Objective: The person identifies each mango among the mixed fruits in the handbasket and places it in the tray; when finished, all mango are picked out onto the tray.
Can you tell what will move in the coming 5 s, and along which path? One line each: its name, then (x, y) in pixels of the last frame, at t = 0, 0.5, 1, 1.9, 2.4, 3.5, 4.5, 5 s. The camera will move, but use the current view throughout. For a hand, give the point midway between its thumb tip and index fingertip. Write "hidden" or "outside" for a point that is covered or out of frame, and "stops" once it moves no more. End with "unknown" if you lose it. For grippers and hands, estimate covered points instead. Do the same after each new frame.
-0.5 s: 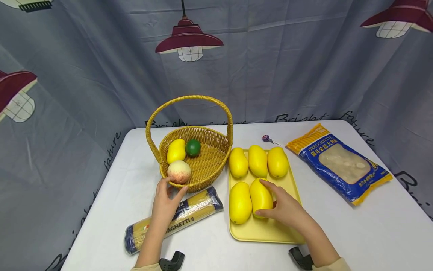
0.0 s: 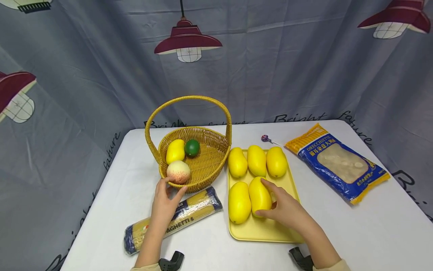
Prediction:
yellow mango: (175, 151) (175, 151) (175, 151) (175, 151) (174, 151) (174, 151) (190, 136) (234, 154)
right hand: (262, 196) (266, 179) (215, 159) (184, 154) (182, 150) (179, 146) (198, 131) (246, 151)

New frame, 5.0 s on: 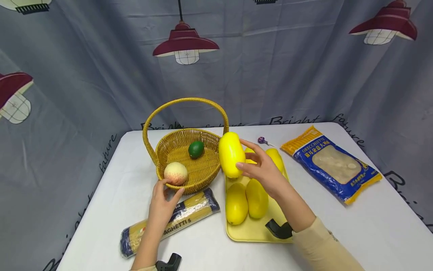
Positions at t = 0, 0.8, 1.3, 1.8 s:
yellow mango: (231, 155) (283, 195) stops
right hand: (244, 152) (293, 191) (287, 194) (285, 195)

